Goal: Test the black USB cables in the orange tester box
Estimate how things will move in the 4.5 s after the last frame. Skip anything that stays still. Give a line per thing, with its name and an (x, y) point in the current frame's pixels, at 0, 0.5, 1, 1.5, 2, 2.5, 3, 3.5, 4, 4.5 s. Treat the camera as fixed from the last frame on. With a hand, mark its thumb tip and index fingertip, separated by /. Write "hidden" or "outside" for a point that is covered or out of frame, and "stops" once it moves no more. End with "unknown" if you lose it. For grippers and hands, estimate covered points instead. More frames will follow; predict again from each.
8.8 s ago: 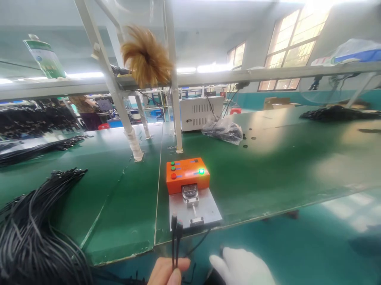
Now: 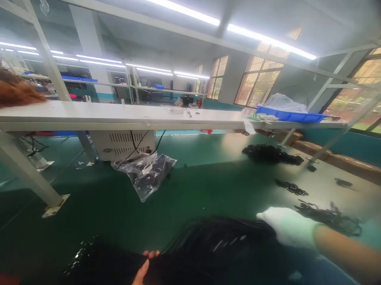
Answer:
large bundle of black USB cables: (190, 255) (159, 284) outside outside (184, 262) (220, 232) (228, 232) (201, 261) outside outside
left hand: (149, 260)/(145, 252) outside outside outside (211, 243)/(208, 226) (213, 220)/(211, 218) (221, 217)/(219, 214) outside outside outside

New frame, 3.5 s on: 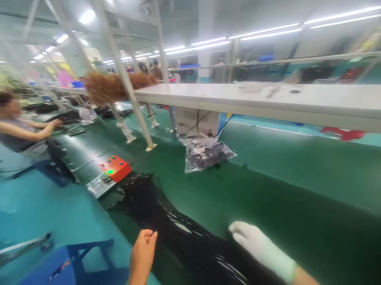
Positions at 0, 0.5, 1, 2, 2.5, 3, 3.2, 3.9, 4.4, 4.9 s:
large bundle of black USB cables: (199, 252) (169, 232) (166, 230) (172, 231) (203, 237) (226, 255) (239, 262) (241, 258) (235, 255) (247, 259)
left hand: (159, 231)/(157, 231) (148, 211)/(149, 210) (152, 212)/(154, 211) (140, 210)/(141, 211) (195, 216)/(199, 206) (271, 264)/(273, 257) (275, 254)/(273, 247) outside/(281, 283) outside outside
right hand: (238, 233)/(232, 231) (169, 218)/(170, 216) (163, 210)/(164, 211) (176, 209)/(178, 205) (234, 245)/(235, 227) outside outside outside outside outside

